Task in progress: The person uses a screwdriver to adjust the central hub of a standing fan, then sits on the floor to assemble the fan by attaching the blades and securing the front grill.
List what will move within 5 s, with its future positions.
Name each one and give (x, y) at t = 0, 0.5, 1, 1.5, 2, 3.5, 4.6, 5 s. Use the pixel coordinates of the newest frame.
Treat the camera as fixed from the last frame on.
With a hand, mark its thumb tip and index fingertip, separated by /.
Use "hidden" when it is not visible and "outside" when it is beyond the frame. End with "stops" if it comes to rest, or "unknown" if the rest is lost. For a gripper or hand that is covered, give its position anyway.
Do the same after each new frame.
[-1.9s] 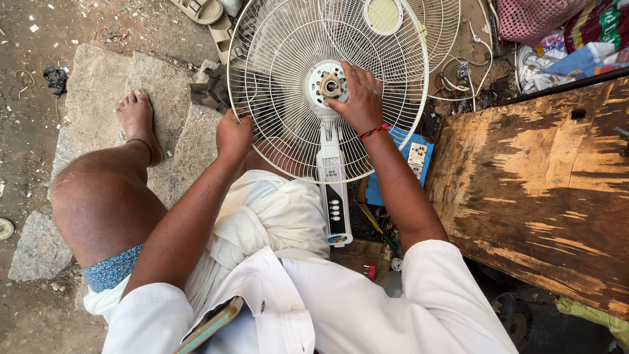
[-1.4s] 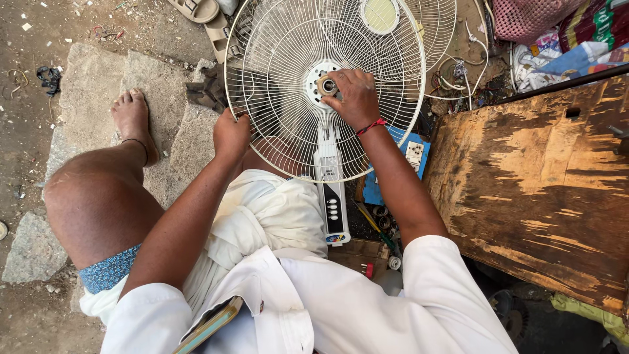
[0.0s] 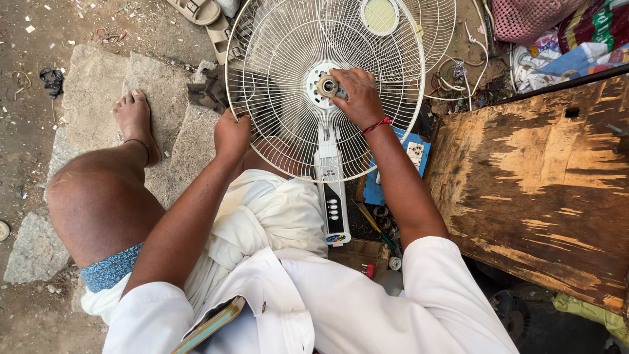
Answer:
left hand: (245, 116)/(246, 111) (248, 119)/(251, 114) (248, 117)/(247, 113) (245, 121)/(243, 117) (241, 124)/(242, 117) (237, 124)/(234, 120) stops
right hand: (329, 103)/(331, 71) (316, 102)/(347, 68) (322, 101)/(337, 74) (319, 109)/(334, 78) (313, 108)/(328, 77) (308, 104)/(327, 68) (312, 100)/(315, 68) (304, 97)/(325, 68)

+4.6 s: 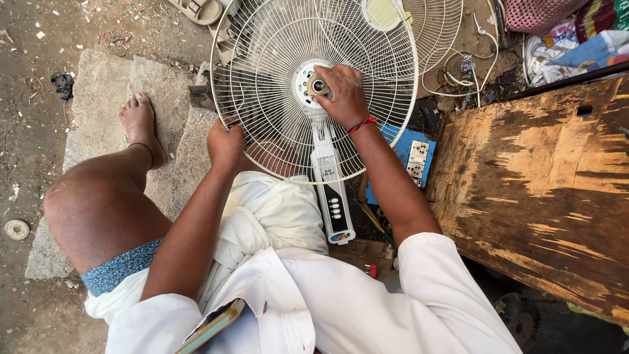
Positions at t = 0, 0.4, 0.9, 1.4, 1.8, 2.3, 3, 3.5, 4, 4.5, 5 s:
right hand: (313, 100)/(316, 67) (306, 97)/(326, 67) (311, 98)/(325, 68) (313, 100)/(329, 58) (319, 103)/(319, 71) (305, 98)/(332, 65) (307, 93)/(324, 69) (319, 101)/(322, 66) (312, 99)/(328, 76) (315, 99)/(334, 58) (323, 101)/(319, 73)

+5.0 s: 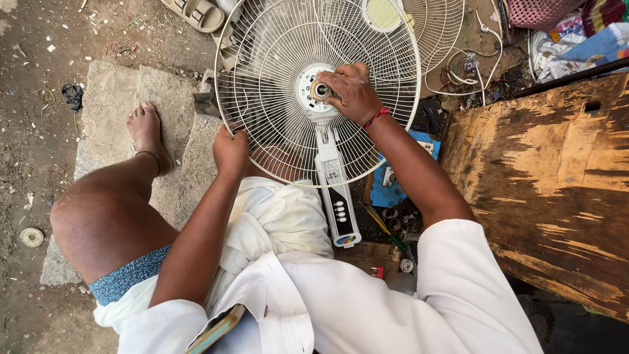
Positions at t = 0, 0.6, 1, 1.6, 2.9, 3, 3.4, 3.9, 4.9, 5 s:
right hand: (323, 104)/(318, 77) (318, 106)/(320, 77) (313, 104)/(325, 77) (320, 105)/(319, 69) (323, 107)/(315, 72) (324, 106)/(312, 79) (316, 106)/(316, 81) (309, 100)/(320, 77) (323, 108)/(325, 76) (318, 104)/(324, 76)

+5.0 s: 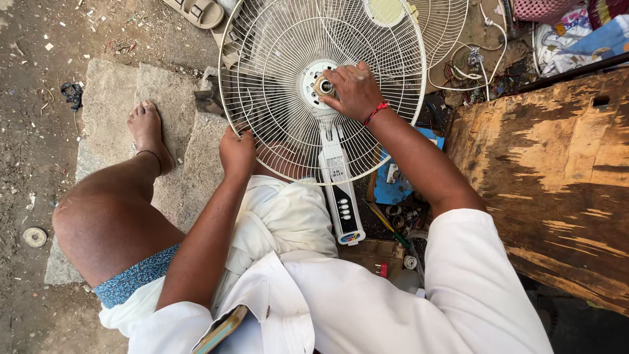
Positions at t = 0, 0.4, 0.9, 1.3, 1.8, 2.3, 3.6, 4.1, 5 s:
white fan with rear wire grill: (323, 98) (321, 102) (319, 101) (321, 100) (323, 98) (321, 97) (300, 93) (297, 94) (307, 94)
round brownish locking nut: (325, 87) (324, 89) (322, 88) (323, 87) (326, 85) (324, 86) (306, 81) (301, 80) (312, 82)
left hand: (247, 131)/(246, 125) (245, 136)/(245, 131) (243, 137)/(245, 131) (246, 136)/(245, 132) (248, 128)/(247, 123) (247, 135)/(245, 129) (233, 132)/(229, 128) (226, 129)/(226, 130) (233, 127)/(232, 122)
right hand: (321, 101)/(326, 72) (316, 100)/(325, 75) (314, 98)/(328, 75) (313, 94)/(329, 71) (316, 97)/(336, 64) (312, 86)/(328, 71) (327, 241)/(329, 227) (345, 263)/(347, 253) (365, 235)/(367, 226)

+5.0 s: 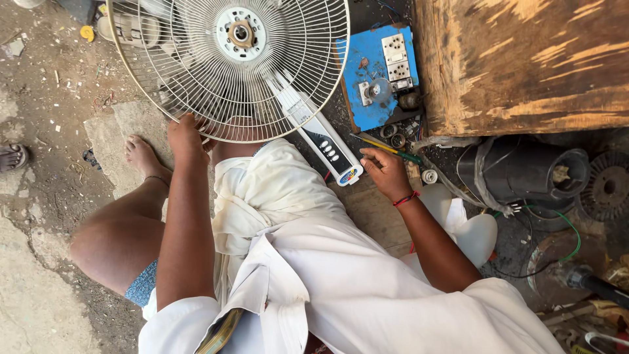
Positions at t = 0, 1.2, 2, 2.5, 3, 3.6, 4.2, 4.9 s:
white fan with rear wire grill: (243, 49) (234, 51) (230, 68) (236, 77) (241, 84) (253, 88) (259, 85) (245, 53)
round brownish locking nut: (241, 33) (235, 39) (222, 47) hidden hidden hidden hidden (243, 32)
translucent white three-blade propeller: (450, 236) (450, 236) (450, 236) (445, 250) (443, 245) (444, 242) (457, 233) (254, 56)
left hand: (190, 115)/(190, 111) (182, 121)/(183, 119) (162, 122)/(166, 122) unknown
right hand: (362, 161)/(362, 151) (340, 156)/(340, 145) (389, 195)/(389, 187) (442, 248)/(457, 241) (427, 256)/(447, 238) (430, 248)/(455, 229) (465, 241)/(460, 211) (333, 43)/outside

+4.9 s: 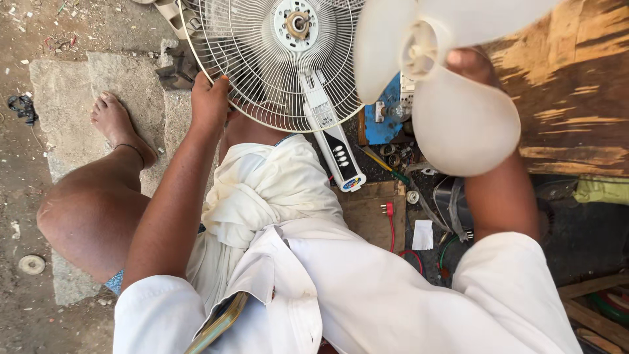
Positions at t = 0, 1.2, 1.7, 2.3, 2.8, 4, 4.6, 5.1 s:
translucent white three-blade propeller: (425, 51) (294, 7) outside outside (295, 15) (294, 8) outside outside
left hand: (225, 70)/(225, 66) (228, 68)/(221, 66) (229, 70)/(222, 68) (227, 67)/(220, 66) (231, 73)/(224, 70) (223, 75)/(224, 69) (216, 80)/(216, 71) (213, 82)/(212, 73)
right hand: (435, 62)/(425, 3) (330, 26)/outside outside (390, 4)/outside (344, 33)/outside (329, 36)/(294, 16) (323, 32)/(287, 14) (322, 34)/(286, 18)

